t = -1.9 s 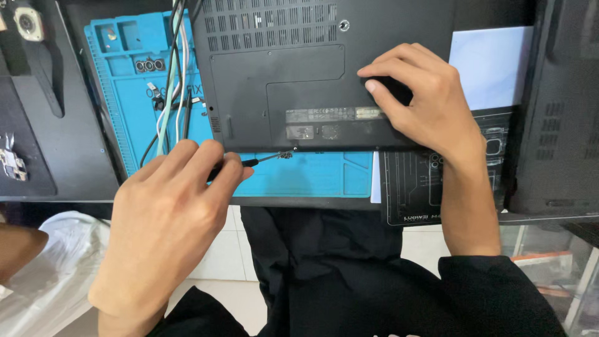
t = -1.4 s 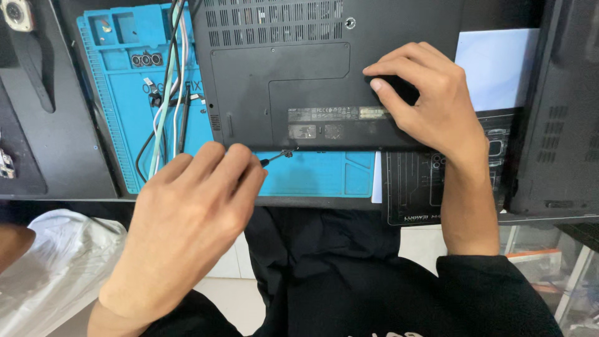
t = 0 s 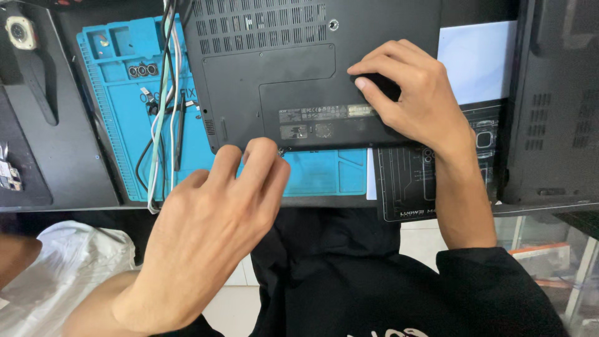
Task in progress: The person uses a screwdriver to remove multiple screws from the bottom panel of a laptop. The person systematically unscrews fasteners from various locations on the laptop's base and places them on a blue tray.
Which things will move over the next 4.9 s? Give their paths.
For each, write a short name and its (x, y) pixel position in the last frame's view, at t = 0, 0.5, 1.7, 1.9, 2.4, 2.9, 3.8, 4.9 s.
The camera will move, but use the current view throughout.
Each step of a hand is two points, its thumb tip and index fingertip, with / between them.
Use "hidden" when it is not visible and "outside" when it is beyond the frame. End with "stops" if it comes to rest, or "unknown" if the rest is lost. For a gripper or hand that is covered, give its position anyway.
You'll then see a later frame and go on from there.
black-handled screwdriver with screws stuck to its tip: (242, 166) (269, 159) (227, 168) (231, 170) (242, 172) (244, 166) (243, 161) (250, 144)
left hand: (245, 181)/(243, 179) (231, 188)/(238, 172) (221, 174)/(192, 183) (223, 177)/(200, 178) (233, 178)/(218, 169) (238, 175)/(219, 160) (236, 167)/(219, 153) (246, 151)/(227, 138)
right hand: (361, 79)/(359, 74) (360, 79)/(359, 74) (323, 142)/(322, 137) (328, 136)/(328, 133) (330, 163)/(322, 150) (331, 167)/(328, 148) (329, 164)/(330, 146) (321, 131)/(321, 124)

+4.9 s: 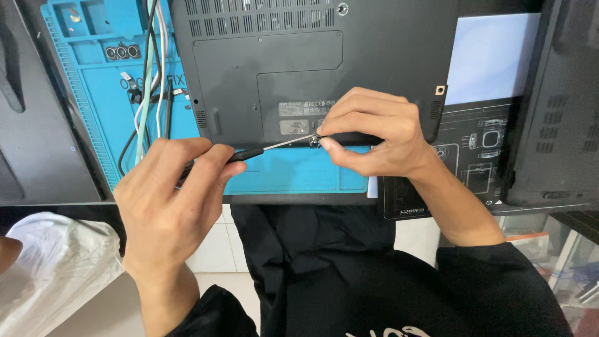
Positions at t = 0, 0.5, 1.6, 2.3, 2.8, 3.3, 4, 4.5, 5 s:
black-handled screwdriver with screws stuck to its tip: (248, 154) (246, 149) (256, 145) (239, 146) (234, 153) (236, 179) (256, 188) (273, 171) (283, 165)
left hand: (244, 162)/(223, 149) (243, 156)/(223, 145) (251, 154)/(232, 144) (233, 152)/(212, 146) (227, 167)/(207, 159) (232, 197)/(208, 203) (244, 208)/(249, 190) (264, 200)/(248, 191) (271, 196)/(247, 189)
right hand: (323, 136)/(324, 130) (326, 126)/(324, 123) (330, 114)/(331, 114) (356, 89)/(350, 91) (331, 105)/(332, 84) (318, 143)/(309, 110) (320, 141)/(312, 107) stops

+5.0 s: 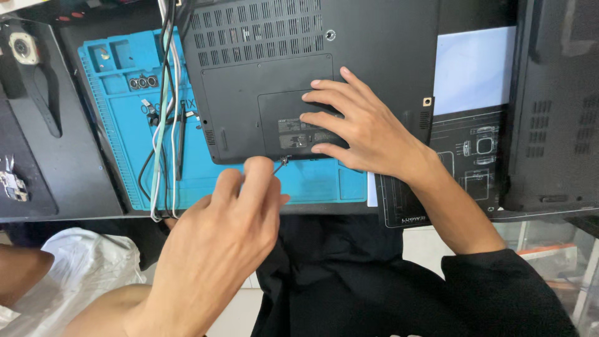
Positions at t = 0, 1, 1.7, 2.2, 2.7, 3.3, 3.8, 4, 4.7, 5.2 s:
black-handled screwdriver with screws stuck to its tip: (275, 171) (258, 189) (277, 167) (274, 168) (278, 165) (237, 171) (241, 171) (246, 171) (251, 170) (254, 170)
left hand: (265, 199)/(243, 193) (251, 199)/(250, 194) (250, 195)/(238, 200) (249, 192)/(232, 203) (238, 193)/(233, 192) (230, 174)/(210, 179) (240, 177)/(223, 171) (246, 179)/(228, 170) (251, 178)/(233, 166) (254, 179)/(236, 167)
right hand: (315, 152)/(306, 120) (315, 153)/(307, 120) (316, 153)/(307, 120) (316, 152)/(306, 120) (314, 152)/(305, 121) (315, 152)/(314, 140) (315, 156)/(312, 143) (317, 152)/(316, 146) (318, 165)/(311, 145) (315, 166)/(312, 149)

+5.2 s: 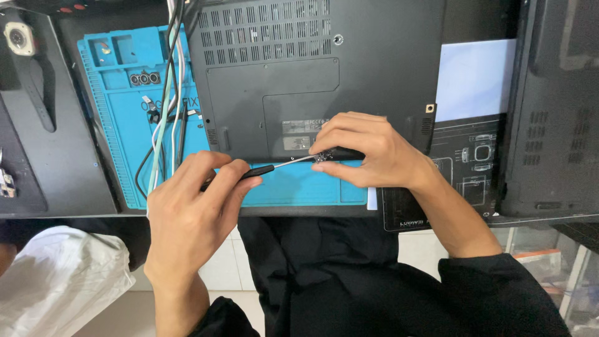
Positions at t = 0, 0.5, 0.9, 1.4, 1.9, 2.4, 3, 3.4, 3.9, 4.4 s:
black-handled screwdriver with screws stuck to its tip: (258, 171) (262, 170) (266, 172) (253, 166) (245, 166) (254, 160) (248, 144) (247, 138) (255, 55) (304, 3)
left hand: (258, 180)/(241, 168) (262, 179)/(247, 170) (267, 179)/(248, 179) (252, 172)/(235, 170) (241, 170)/(224, 168) (251, 172)/(233, 162) (246, 155)/(228, 143) (245, 151)/(228, 136) (250, 70)/(221, 70) (294, 11)/(271, 11)
right hand: (317, 169)/(315, 152) (318, 162)/(318, 154) (323, 156)/(317, 155) (339, 130)/(351, 124) (358, 110)/(363, 103) (347, 121)/(341, 116) (353, 112)/(347, 105) (352, 112)/(346, 104) (348, 76)/(347, 26) (335, 62)/(338, 14)

